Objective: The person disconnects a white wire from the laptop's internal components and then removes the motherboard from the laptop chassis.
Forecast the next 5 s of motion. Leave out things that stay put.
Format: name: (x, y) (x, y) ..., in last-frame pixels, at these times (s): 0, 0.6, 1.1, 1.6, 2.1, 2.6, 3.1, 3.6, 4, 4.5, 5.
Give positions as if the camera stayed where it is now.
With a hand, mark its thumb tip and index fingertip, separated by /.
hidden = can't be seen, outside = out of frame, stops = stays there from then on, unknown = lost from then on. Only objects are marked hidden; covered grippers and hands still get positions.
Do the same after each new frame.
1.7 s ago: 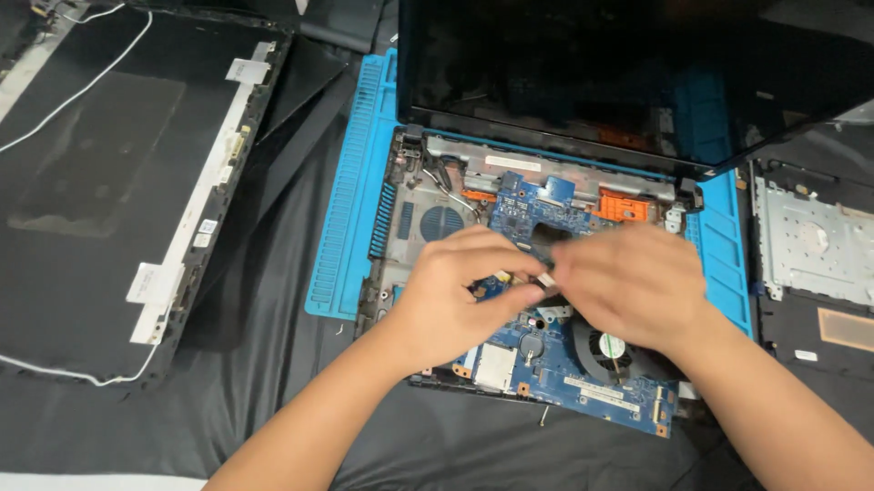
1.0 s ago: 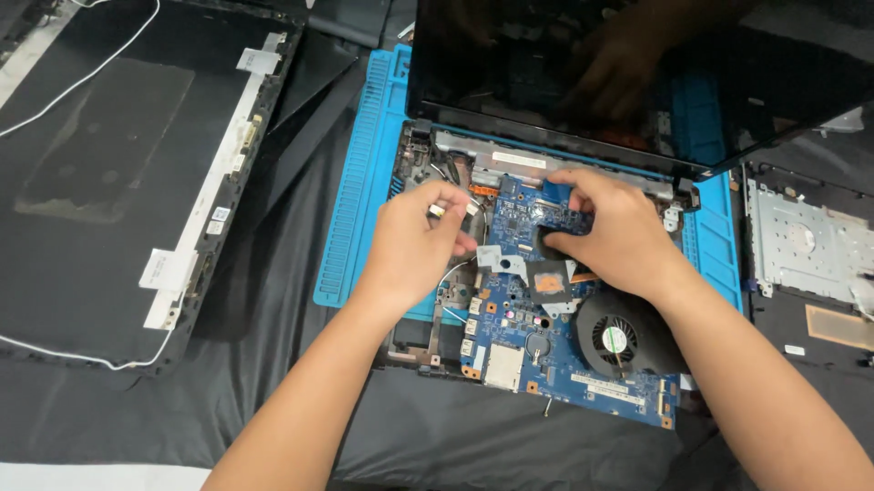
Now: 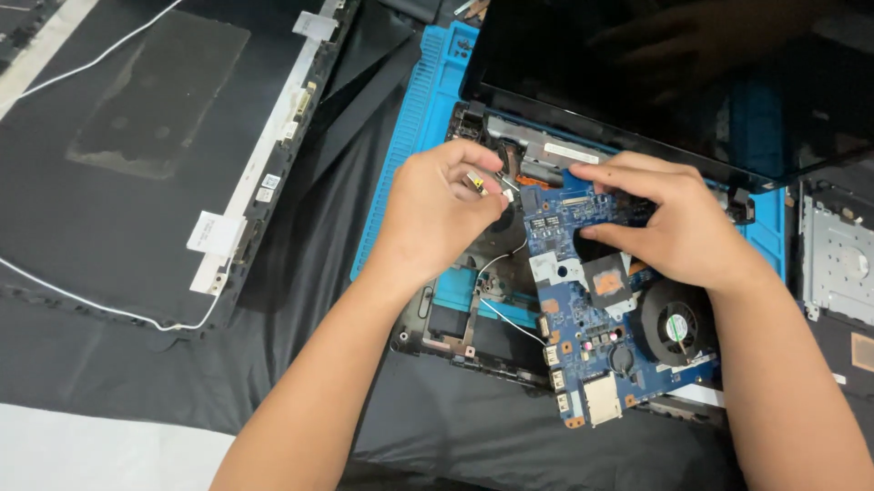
blue laptop motherboard: (625, 293) (624, 297) (641, 304) (661, 305) (672, 306) (639, 309) (622, 302) stops
black cooling fan with copper heatsink: (668, 311) (669, 313) (680, 315) (694, 313) (697, 320) (679, 319) (667, 322) (667, 324) (665, 325) (660, 319) (660, 319)
short cable with white connector and yellow jack: (489, 188) (495, 202) (513, 192) (539, 192) (545, 198) (536, 205) (524, 176) (521, 168) (511, 164) (517, 178) (508, 204)
left hand: (502, 204)/(498, 173) (507, 217)/(507, 188) (512, 213)/(507, 167) (536, 210)/(525, 161) (542, 218)/(532, 168) (537, 226)/(529, 181) (521, 195)/(516, 128) (517, 190)/(476, 110) (511, 185)/(483, 98) (522, 193)/(506, 152) (515, 216)/(504, 187)
right hand: (585, 242)/(568, 172) (582, 247)/(567, 180) (595, 248)/(583, 180) (627, 241)/(619, 173) (636, 238)/(630, 169) (605, 248)/(600, 176) (587, 249)/(583, 183) (587, 253)/(590, 161) (585, 252)/(587, 160) (619, 234)/(632, 145) (787, 200)/(789, 156)

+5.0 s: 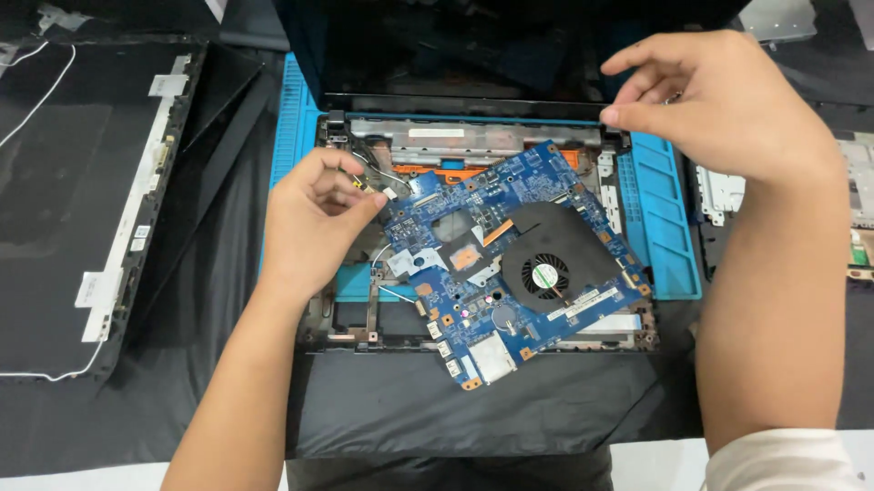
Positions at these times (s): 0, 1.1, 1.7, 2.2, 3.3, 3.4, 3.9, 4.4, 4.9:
blue laptop motherboard: (511, 256) (511, 256) (503, 254) (491, 245) (453, 238) (448, 240) (405, 230) (388, 212) (367, 209)
black cooling fan with copper heatsink: (539, 256) (539, 256) (531, 252) (518, 240) (494, 244) (500, 242) (596, 180) (601, 177) (591, 179)
short cable with white connector and yellow jack: (371, 190) (333, 187) (374, 190) (379, 204) (379, 202) (367, 209) (311, 256) (288, 262) (274, 261)
left hand: (382, 199)/(361, 175) (347, 195)/(322, 183) (386, 199)/(387, 175) (393, 217)/(393, 197) (387, 217)/(392, 220) (377, 224)/(383, 229) (325, 264)/(333, 260) (302, 268)/(309, 257) (287, 267)/(294, 254)
right hand: (617, 114)/(609, 72) (590, 145)/(594, 105) (523, 196)/(544, 134) (528, 171)/(510, 122) (509, 293)/(448, 201) (518, 287)/(455, 198) (604, 232)/(580, 138) (597, 225)/(584, 150) (589, 226)/(579, 149)

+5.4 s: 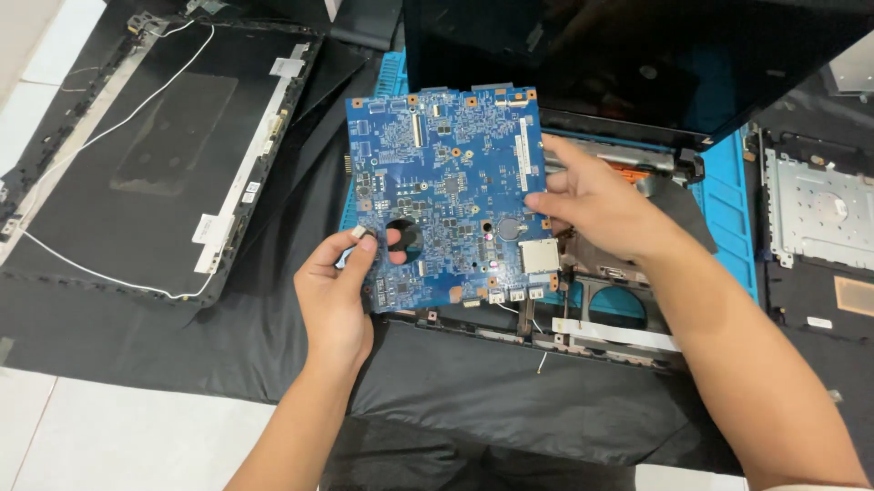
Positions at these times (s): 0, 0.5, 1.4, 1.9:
blue laptop motherboard: (451, 199) (478, 215) (483, 227) (513, 251)
short cable with white connector and yellow jack: (361, 232) (386, 250) (343, 230) (368, 245)
left hand: (368, 240)/(374, 231) (395, 259)/(396, 255) (351, 233)/(354, 229) (377, 253)/(381, 249)
right hand: (532, 204)/(523, 141) (560, 183)/(542, 150) (567, 183)/(561, 172) (579, 166)/(563, 155)

